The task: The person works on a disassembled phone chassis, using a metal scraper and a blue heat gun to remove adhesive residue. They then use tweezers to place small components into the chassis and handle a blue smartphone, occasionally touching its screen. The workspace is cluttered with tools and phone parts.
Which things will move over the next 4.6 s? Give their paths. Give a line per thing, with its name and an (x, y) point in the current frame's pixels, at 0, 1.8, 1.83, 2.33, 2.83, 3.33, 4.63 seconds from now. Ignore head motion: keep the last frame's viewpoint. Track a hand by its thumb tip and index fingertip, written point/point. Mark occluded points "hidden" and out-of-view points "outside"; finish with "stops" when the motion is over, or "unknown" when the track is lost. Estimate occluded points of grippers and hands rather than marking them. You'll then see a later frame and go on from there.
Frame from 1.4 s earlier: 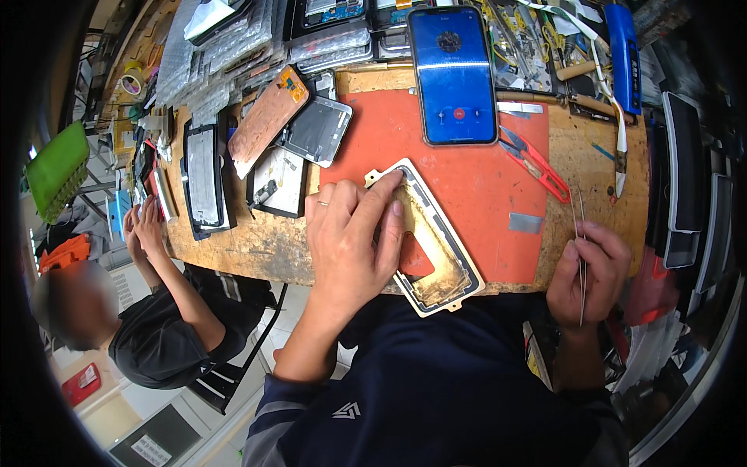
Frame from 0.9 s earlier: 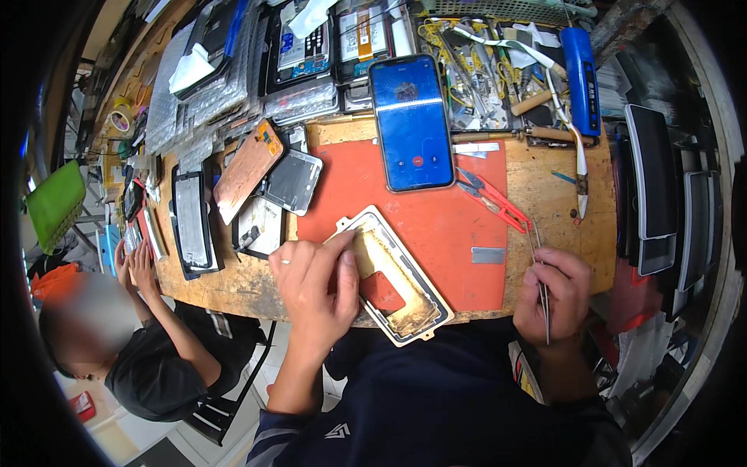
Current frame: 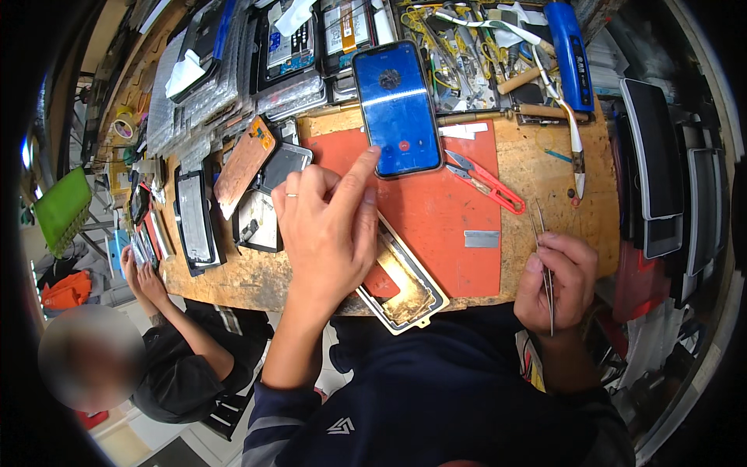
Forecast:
blue smartphone: (397, 110) (397, 110) (397, 110) (410, 111) (367, 106) (354, 99) (404, 124)
metal tweezers: (545, 266) (542, 263) (539, 256) (530, 236) stops
left hand: (365, 197)/(374, 153) (345, 207)/(337, 201) (344, 202)/(335, 196) (370, 67)/(384, 73) (315, 76)/(331, 62) (297, 81)/(311, 65) (358, 100)/(358, 85)
right hand: (534, 257)/(544, 249) (526, 251)/(538, 235) (523, 249)/(535, 229) (458, 93)/(459, 73) (395, 128)/(391, 52) (391, 150)/(378, 77) (420, 75)/(438, 96)

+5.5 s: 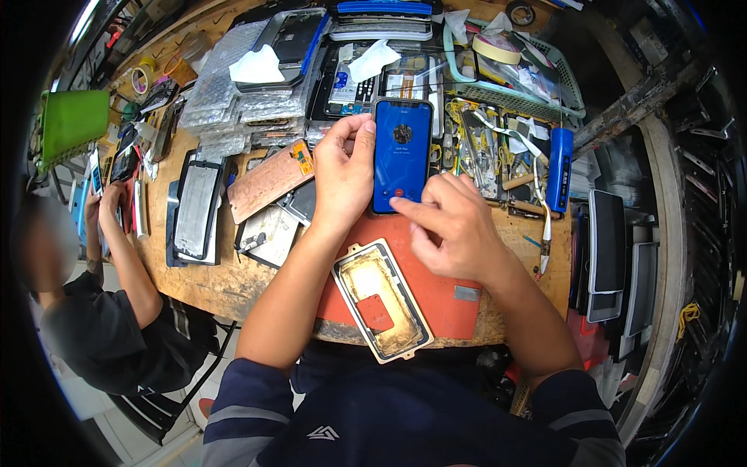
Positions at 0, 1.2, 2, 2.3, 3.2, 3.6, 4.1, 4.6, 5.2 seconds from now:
metal tweezers: (504, 294) (504, 294) (498, 261) (496, 249) (484, 301) (458, 313) (406, 283) (411, 274) (409, 284)
left hand: (370, 122)/(375, 120) (295, 286)/(289, 285) (289, 301)/(282, 295) (334, 294)/(337, 277) (335, 289)/(344, 265) (325, 292)/(326, 278) (346, 286)/(346, 272) (352, 302)/(347, 274) (350, 302)/(347, 276)
right hand: (417, 225)/(401, 205) (508, 219)/(513, 216) (413, 252)/(412, 247) (501, 270)/(506, 261) (485, 314)/(495, 306) (444, 301)/(447, 286) (382, 277)/(382, 270) (383, 268)/(381, 263) (388, 280)/(384, 270)

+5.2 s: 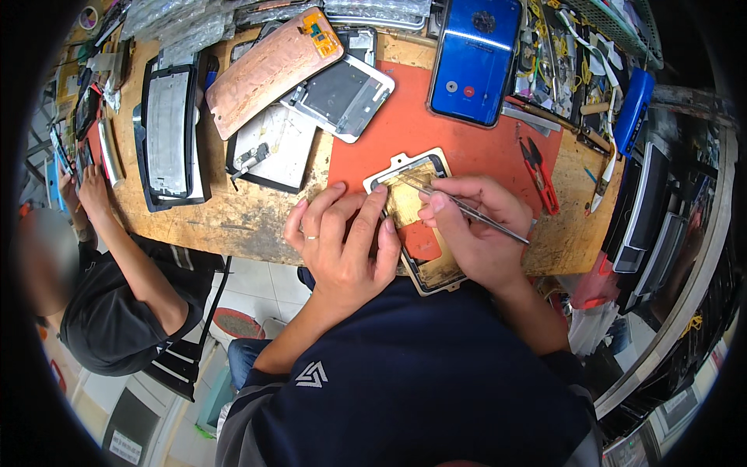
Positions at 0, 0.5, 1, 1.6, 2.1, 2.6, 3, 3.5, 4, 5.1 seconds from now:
metal tweezers: (465, 209) (463, 213) (462, 216) (461, 216) (460, 215) (547, 199) (552, 202) (490, 221) (485, 216) (488, 214)
right hand: (435, 199)/(430, 185) (425, 205)/(429, 192) (427, 207)/(432, 195) (433, 210)/(432, 195) (434, 208)/(430, 196) (530, 189)/(526, 171) (532, 191)/(536, 173) (457, 208)/(459, 189) (459, 201)/(461, 182) (459, 200)/(458, 181)

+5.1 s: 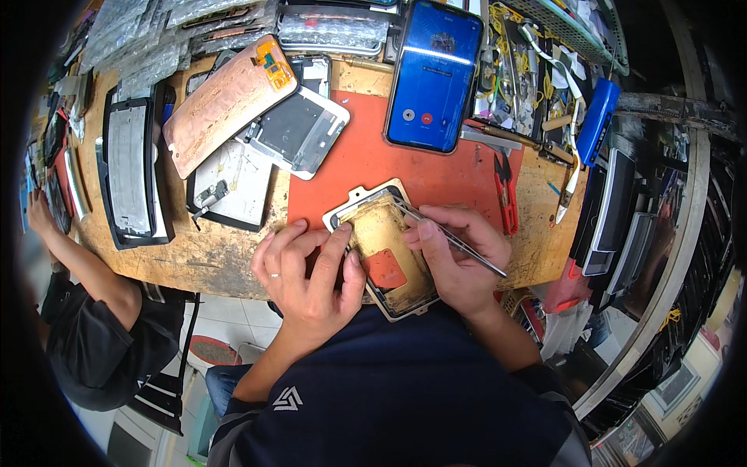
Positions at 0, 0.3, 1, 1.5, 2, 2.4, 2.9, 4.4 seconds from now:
metal tweezers: (451, 237) (447, 236) (439, 248) (565, 243) (551, 224) stops
gold phone chassis frame: (383, 248) (383, 248) (382, 248) (387, 248) (387, 248) (382, 243) (383, 243) (397, 218)
left hand: (347, 256)/(342, 228) (347, 256)/(344, 228) (349, 257)/(344, 227) (323, 248)/(324, 243) (296, 254)/(296, 245) (369, 308)/(369, 288) (375, 303)/(370, 293) (332, 275)/(339, 251)
right hand: (421, 225)/(419, 207) (421, 225)/(418, 208) (411, 242)/(412, 229) (555, 205)/(566, 194) (537, 236)/(541, 200) (443, 303)/(439, 280) (431, 304)/(439, 278) (504, 223)/(510, 218)

